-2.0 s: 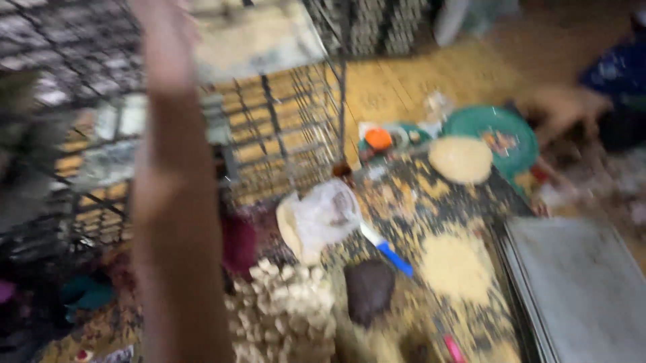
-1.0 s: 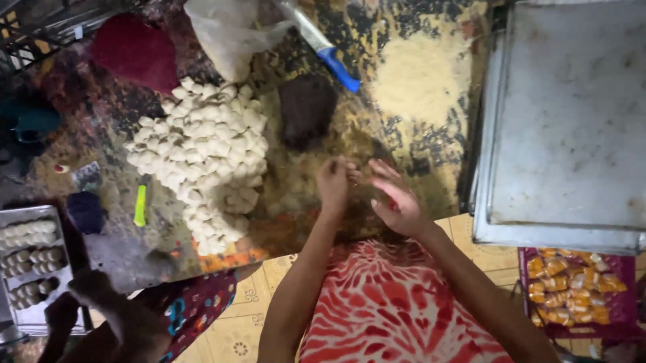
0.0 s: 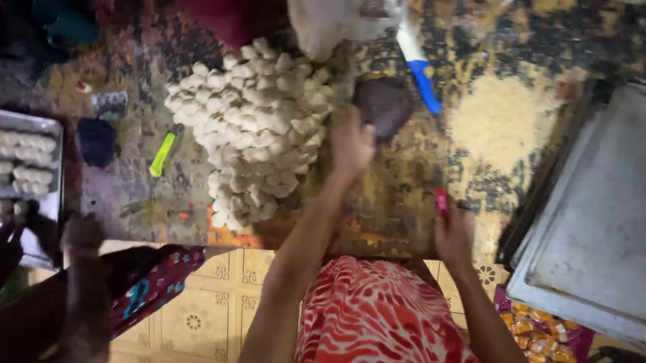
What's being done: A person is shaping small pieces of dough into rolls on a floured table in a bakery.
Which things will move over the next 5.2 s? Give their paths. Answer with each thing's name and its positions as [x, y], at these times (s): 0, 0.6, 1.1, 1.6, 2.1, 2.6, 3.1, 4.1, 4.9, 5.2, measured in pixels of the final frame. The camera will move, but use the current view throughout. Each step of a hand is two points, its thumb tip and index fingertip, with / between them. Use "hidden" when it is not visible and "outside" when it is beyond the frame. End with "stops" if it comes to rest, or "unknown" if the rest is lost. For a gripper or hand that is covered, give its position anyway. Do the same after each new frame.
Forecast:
red box cutter: [441, 202] [465, 186] stops
small white dough piece: hidden hidden [344, 201] [352, 197] [382, 197] [384, 201] [386, 206] [385, 207] [352, 174] [356, 178]
left hand: [371, 130]/[355, 109] [298, 89]/[291, 74] [345, 205]/[345, 196] [352, 198]/[352, 193] [388, 206]/[385, 199] [385, 218]/[386, 212] [381, 212]/[384, 201] [382, 218]/[381, 203] [260, 192]/[257, 185] [287, 197]/[281, 186]
right hand: [438, 217]/[451, 202] [395, 177]/[399, 171] [381, 141]/[383, 126] [368, 171]/[369, 171] [387, 225]/[386, 209] [381, 205]/[384, 196] [384, 215]/[386, 208] [387, 218]/[387, 204] [354, 184]/[359, 180] [391, 151]/[393, 141]

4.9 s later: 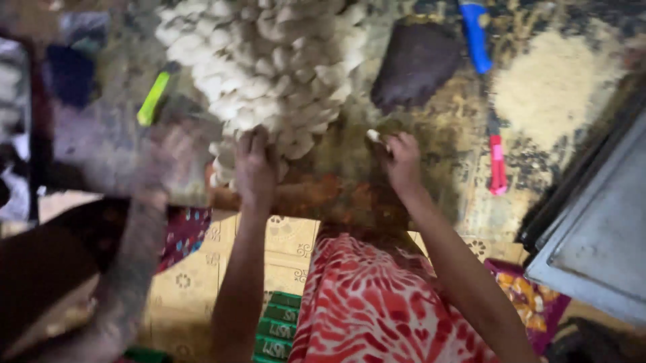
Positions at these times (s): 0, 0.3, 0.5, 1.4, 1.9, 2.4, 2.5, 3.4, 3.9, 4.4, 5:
small white dough piece: hidden hidden [339, 176] [393, 169] [395, 173] [393, 184] [388, 177] [381, 189] [394, 142] stops
small white dough piece: hidden hidden hidden hidden hidden hidden hidden hidden [284, 170] [353, 196] [390, 178]
left hand: [269, 150]/[266, 141] [302, 157]/[296, 143] [344, 180]/[340, 172] [398, 180]/[393, 166] [389, 186]/[394, 168] [389, 188]/[389, 176] [390, 185]/[390, 171] [377, 191]/[377, 179] [291, 175]/[288, 169] [358, 199]/[355, 187] [387, 185]/[387, 177]
right hand: [377, 147]/[383, 143] [424, 111]/[428, 100] [418, 102]/[423, 90] [394, 205]/[396, 186] [396, 184]/[401, 177] [399, 189]/[397, 178] [399, 186]/[395, 175] [389, 198]/[389, 191] [401, 143]/[407, 138] [400, 108]/[406, 104] [399, 202]/[394, 182]

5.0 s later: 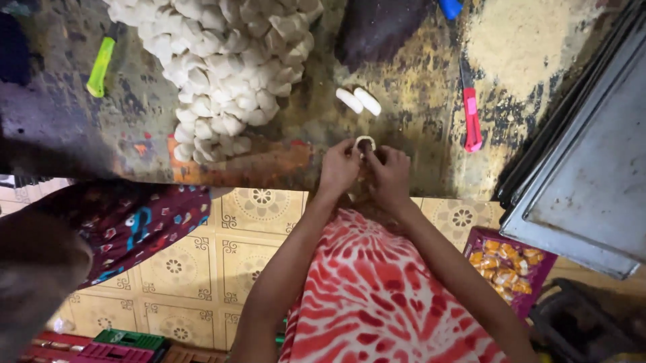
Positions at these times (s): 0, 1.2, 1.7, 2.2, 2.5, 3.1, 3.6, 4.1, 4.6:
small white dough piece: [364, 144] [364, 149] [363, 159] [362, 155] [356, 162] [355, 124] stops
small white dough piece: hidden hidden hidden hidden hidden [278, 146] [314, 153] [350, 159] [353, 162]
left hand: [361, 150]/[361, 142] [361, 162]/[360, 150] [363, 165]/[363, 152] [361, 165]/[361, 151] [329, 159]/[325, 150] [284, 151]/[279, 138] [319, 159]/[314, 159] [354, 162]/[352, 167] [349, 161]/[349, 154]
right hand: [372, 166]/[365, 145] [367, 161]/[373, 158] [370, 166]/[368, 154] [369, 167]/[371, 156] [363, 168]/[365, 161] [369, 83]/[372, 72] [356, 75]/[365, 76] [372, 176]/[365, 154] [371, 178]/[361, 168]

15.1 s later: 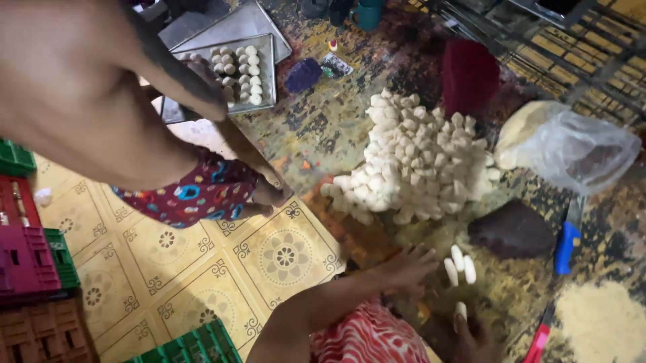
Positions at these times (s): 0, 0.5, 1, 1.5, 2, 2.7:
small white dough piece: [461, 312] [464, 332] [472, 296] [461, 283] stops
small white dough piece: hidden hidden hidden hidden [407, 269] [431, 284]
left hand: [423, 291]/[439, 263] [434, 299]/[443, 267] [437, 293]/[458, 272] [406, 232]/[410, 213] [406, 272]/[405, 269] [436, 287]/[430, 284]
right hand: [459, 315]/[462, 314] [467, 340]/[474, 347] [471, 301]/[479, 300] [476, 295]/[481, 292] [485, 244]/[492, 237] [482, 282]/[478, 283]

